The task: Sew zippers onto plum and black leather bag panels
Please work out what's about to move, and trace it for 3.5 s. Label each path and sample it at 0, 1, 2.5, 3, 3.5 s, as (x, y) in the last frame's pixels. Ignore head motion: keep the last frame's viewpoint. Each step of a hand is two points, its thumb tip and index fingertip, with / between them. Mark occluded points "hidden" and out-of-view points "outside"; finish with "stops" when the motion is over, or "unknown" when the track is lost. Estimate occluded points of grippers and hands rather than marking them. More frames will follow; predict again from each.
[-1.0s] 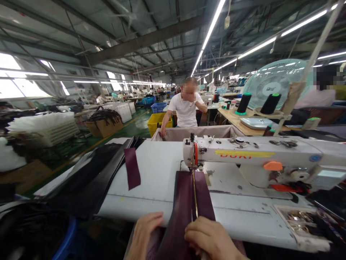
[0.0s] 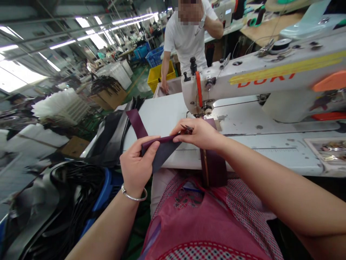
plum and black leather panel with zipper: (199, 148) (199, 155) (200, 158) (200, 153) (199, 147)
small metal thread snips: (187, 130) (210, 179) (214, 177) (212, 170) (211, 158)
right hand: (175, 140)/(174, 136) (203, 168)/(195, 165) (208, 169)/(202, 162) (212, 163)/(200, 156) (211, 154)/(200, 146)

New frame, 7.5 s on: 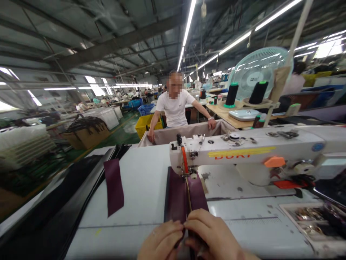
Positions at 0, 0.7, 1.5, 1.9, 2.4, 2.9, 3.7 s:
plum and black leather panel with zipper: (185, 213) (189, 219) (186, 198) (185, 186) (180, 178) (175, 171) (173, 168)
small metal thread snips: hidden outside outside (200, 245) (198, 224) (196, 208) (194, 201)
right hand: (189, 241)/(185, 232) outside (205, 250)/(194, 241) (201, 231)/(192, 226) (198, 216)/(191, 213) (197, 205)/(189, 196) (196, 198)/(189, 188)

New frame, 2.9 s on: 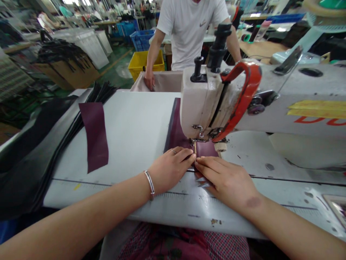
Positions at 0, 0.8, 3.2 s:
plum and black leather panel with zipper: (180, 131) (176, 126) (165, 164)
small metal thread snips: (203, 182) (201, 171) hidden
left hand: (190, 167)/(197, 157) (194, 161)/(196, 158) (165, 181)/(175, 162)
right hand: (205, 177)/(196, 166) (203, 168)/(196, 155) unknown

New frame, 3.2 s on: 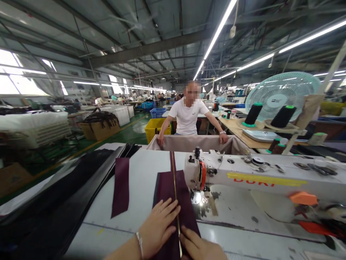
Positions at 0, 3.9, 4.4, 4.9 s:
plum and black leather panel with zipper: (175, 208) hidden (160, 225) (194, 236)

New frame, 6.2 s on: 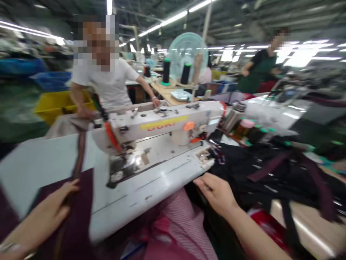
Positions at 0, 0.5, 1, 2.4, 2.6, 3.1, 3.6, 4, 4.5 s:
plum and black leather panel with zipper: hidden hidden (58, 224) (58, 224) (58, 224) (58, 238) (85, 206) (94, 196) (90, 191)
long narrow plum strip: (269, 168) (272, 168) (225, 172) (138, 192) (136, 191) (132, 193) (133, 230) stops
small metal thread snips: hidden hidden (263, 212) hidden hidden (141, 179) (146, 186) (151, 193) (169, 150)
right hand: (201, 183)/(199, 186) (270, 174)/(270, 173) (239, 185)/(235, 172) (139, 173)/(132, 164) (138, 172)/(131, 163) (138, 177)/(131, 173) (115, 224)/(120, 207) (134, 206)/(136, 204) (153, 162)/(155, 157)

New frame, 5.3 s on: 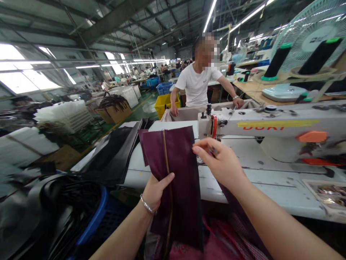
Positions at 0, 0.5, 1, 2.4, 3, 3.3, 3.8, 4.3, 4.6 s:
plum and black leather panel with zipper: (174, 184) (155, 146) (171, 171) (191, 184) (190, 178) (190, 179) (171, 177) (195, 188) (194, 184)
long narrow plum strip: (232, 202) (232, 202) (232, 202) (232, 202) (232, 202) (232, 202) (232, 202) (232, 202) (229, 177)
small metal thread snips: (212, 152) (202, 163) (233, 157) (227, 180) (231, 180) (233, 180) (229, 176) (225, 172) (223, 170)
left hand: (174, 173)/(172, 163) (155, 145)/(153, 138) (116, 166)/(132, 152) (166, 166)/(168, 165) (162, 157)/(164, 159) (161, 150)/(158, 153) (174, 139)/(170, 139) (208, 155)/(207, 153) (206, 161)/(210, 156)
right hand: (193, 150)/(193, 150) (190, 161)/(190, 161) (215, 169)/(221, 172) (217, 179)/(217, 178) (221, 178)/(221, 177) (222, 180)/(224, 182) unknown

